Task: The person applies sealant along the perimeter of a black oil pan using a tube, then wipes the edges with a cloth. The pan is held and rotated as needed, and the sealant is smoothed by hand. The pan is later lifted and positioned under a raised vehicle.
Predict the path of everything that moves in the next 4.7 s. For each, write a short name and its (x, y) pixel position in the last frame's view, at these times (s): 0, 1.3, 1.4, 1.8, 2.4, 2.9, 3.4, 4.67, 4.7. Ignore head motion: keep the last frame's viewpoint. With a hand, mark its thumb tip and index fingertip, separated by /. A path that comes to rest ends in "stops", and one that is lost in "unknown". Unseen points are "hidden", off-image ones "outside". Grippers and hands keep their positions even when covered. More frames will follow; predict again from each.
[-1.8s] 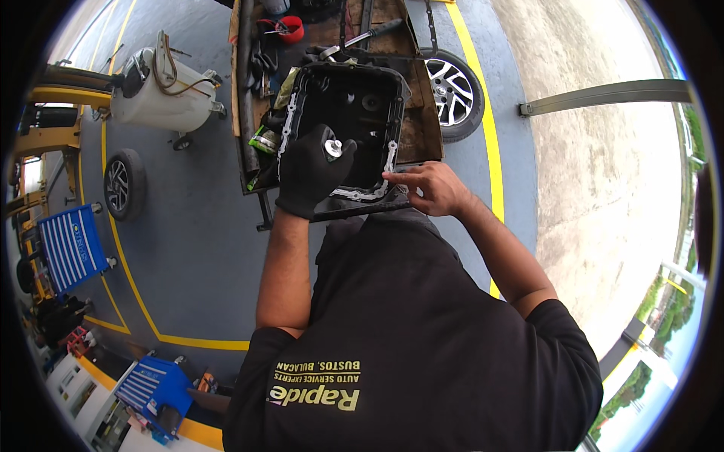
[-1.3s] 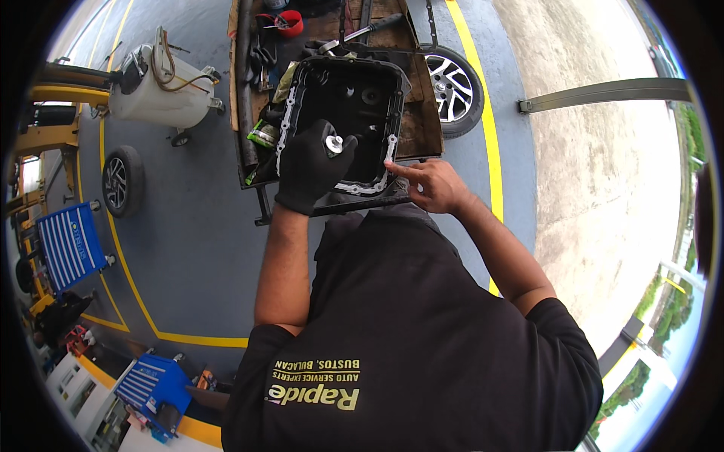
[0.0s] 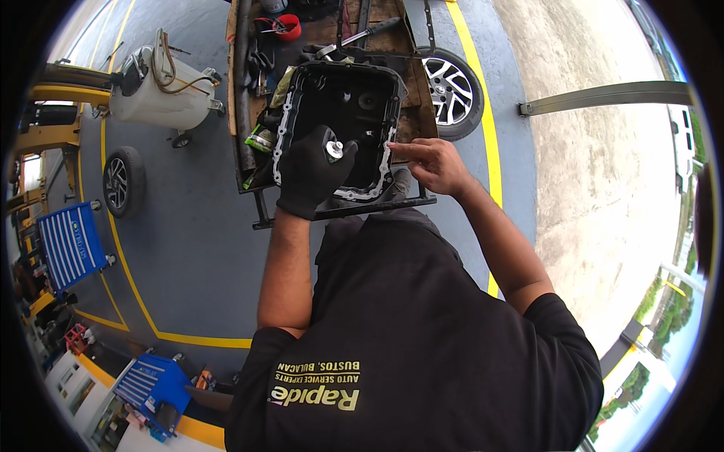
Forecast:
right hand: (416, 166)/(390, 145) (420, 156)/(394, 121) (419, 156)/(394, 122) (420, 161)/(391, 135) (419, 146)/(394, 125) (419, 143)/(391, 117) (422, 144)/(396, 120) (419, 136)/(393, 111) (419, 137)/(392, 112)

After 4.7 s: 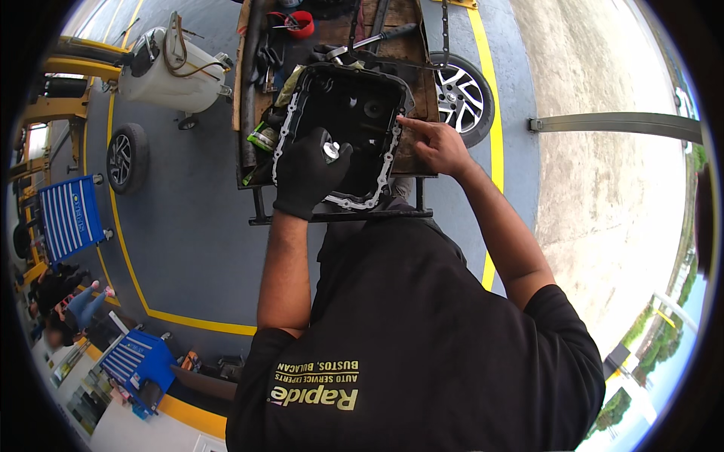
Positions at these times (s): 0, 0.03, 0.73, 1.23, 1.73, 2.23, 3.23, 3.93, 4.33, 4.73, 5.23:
silver sealant tube: (330, 150) (332, 150) (335, 148) (359, 146) (389, 145) (344, 144) (344, 124) stops
left hand: (350, 146)/(327, 145) (350, 146)/(327, 145) (353, 146)/(329, 146) (374, 143)/(352, 142) (397, 145)/(380, 142) (362, 140)/(339, 137) (360, 124)/(341, 117) stops
right hand: (422, 149)/(398, 121) (422, 150)/(397, 122) (424, 161)/(398, 136) (407, 197)/(386, 129) (426, 199)/(398, 135) (436, 164)/(417, 124) (428, 138)/(405, 110) (428, 141)/(404, 115) (428, 142)/(407, 113) (426, 144)/(404, 113) (426, 135)/(406, 103)

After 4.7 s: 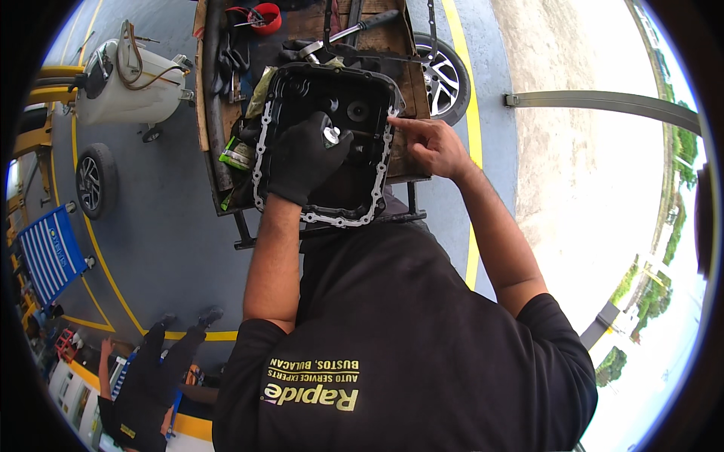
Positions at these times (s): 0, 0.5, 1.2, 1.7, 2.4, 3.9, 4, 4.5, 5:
silver sealant tube: (331, 136) (332, 135) (334, 137) (333, 138) (333, 138) (348, 141) stops
left hand: (350, 135)/(327, 126) (350, 136)/(326, 125) (352, 137)/(327, 132) (352, 138)/(328, 129) (352, 139)/(329, 129) (364, 144)/(343, 133) stops
right hand: (419, 147)/(392, 113) (418, 137)/(393, 102) (420, 131)/(395, 103) (420, 125)/(397, 97) (419, 129)/(394, 102) (419, 139)/(405, 98) (420, 128)/(404, 92) (413, 120)/(398, 93) (415, 113)/(398, 94)

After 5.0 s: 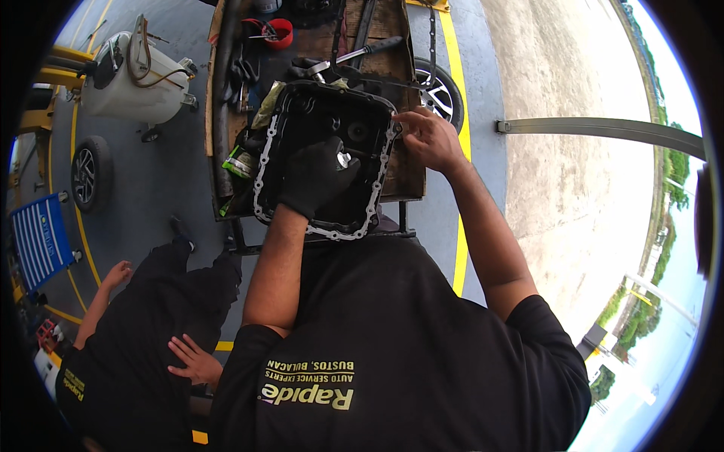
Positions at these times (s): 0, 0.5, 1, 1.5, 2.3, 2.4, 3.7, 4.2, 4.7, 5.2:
silver sealant tube: (343, 159) (342, 160) (342, 159) (344, 159) (341, 162) (342, 160) (514, 174) (350, 151) (347, 160) (344, 160)
left hand: (356, 162)/(337, 153) (354, 161)/(336, 151) (355, 161)/(337, 152) (356, 161)/(337, 152) (357, 165)/(336, 156) (358, 163)/(337, 154) (516, 174)/(508, 167) (366, 134)/(343, 139) (357, 146)/(335, 155) (352, 143)/(335, 158)
right hand: (410, 136)/(396, 117) (406, 133)/(394, 112) (405, 129)/(394, 109) (407, 130)/(395, 111) (414, 144)/(401, 119) (418, 147)/(405, 122) (546, 218)/(535, 180) (453, 125)/(429, 110) (403, 94)/(373, 94) (402, 98)/(376, 98)

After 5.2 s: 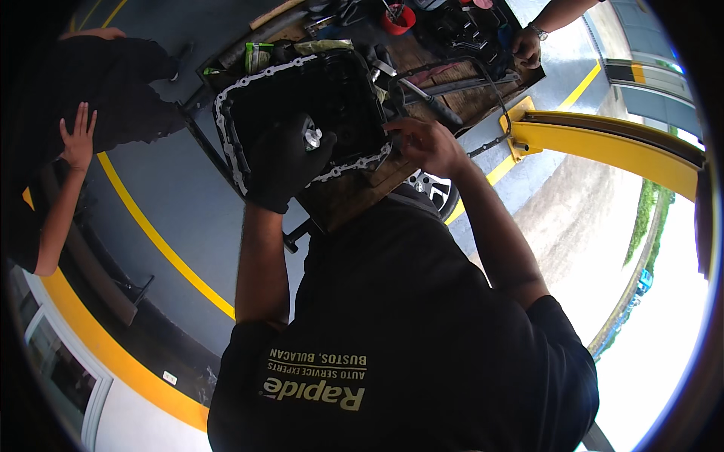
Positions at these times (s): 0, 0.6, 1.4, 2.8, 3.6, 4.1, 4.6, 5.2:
left hand: (332, 134)/(309, 129) (334, 134)/(314, 122) (335, 133)/(315, 118) (337, 133)/(315, 122) (336, 133)/(316, 121) (342, 129)/(318, 126) (342, 132)/(322, 117) (344, 129)/(319, 125)
right hand: (406, 155)/(391, 133) (412, 166)/(391, 140) (409, 175)/(388, 146) (412, 158)/(387, 120) (412, 156)/(383, 125) (411, 154)/(385, 120) (415, 153)/(385, 121) (412, 150)/(387, 115)

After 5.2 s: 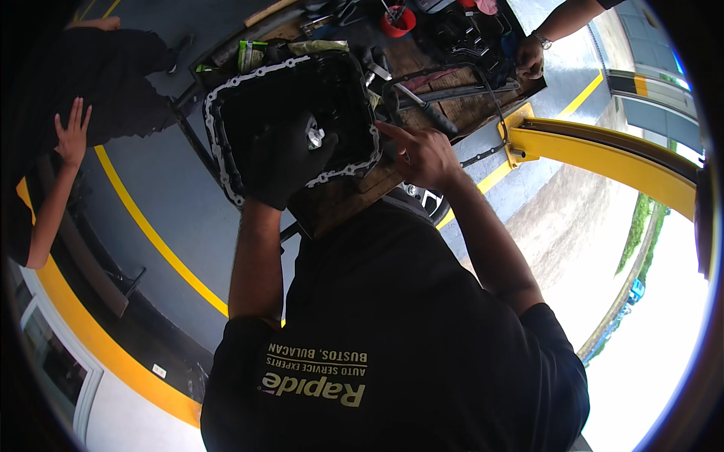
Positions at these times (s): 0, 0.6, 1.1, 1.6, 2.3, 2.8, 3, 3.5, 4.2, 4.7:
silver sealant tube: (315, 136) (317, 133) (345, 137) (366, 137) (275, 105) stops
left hand: (334, 134)/(309, 129) (333, 133)/(313, 118) (353, 130)/(334, 107) (375, 148)/(365, 117) (303, 94)/(277, 92) (301, 94)/(278, 95) (303, 95)/(278, 99) stops
right hand: (404, 157)/(379, 120) (401, 156)/(375, 123) (387, 199)/(374, 125) (392, 205)/(382, 134) (393, 139)/(371, 104) (395, 144)/(372, 116) (396, 146)/(372, 117) (398, 147)/(375, 124) (398, 128)/(372, 105) (392, 125)/(366, 106)

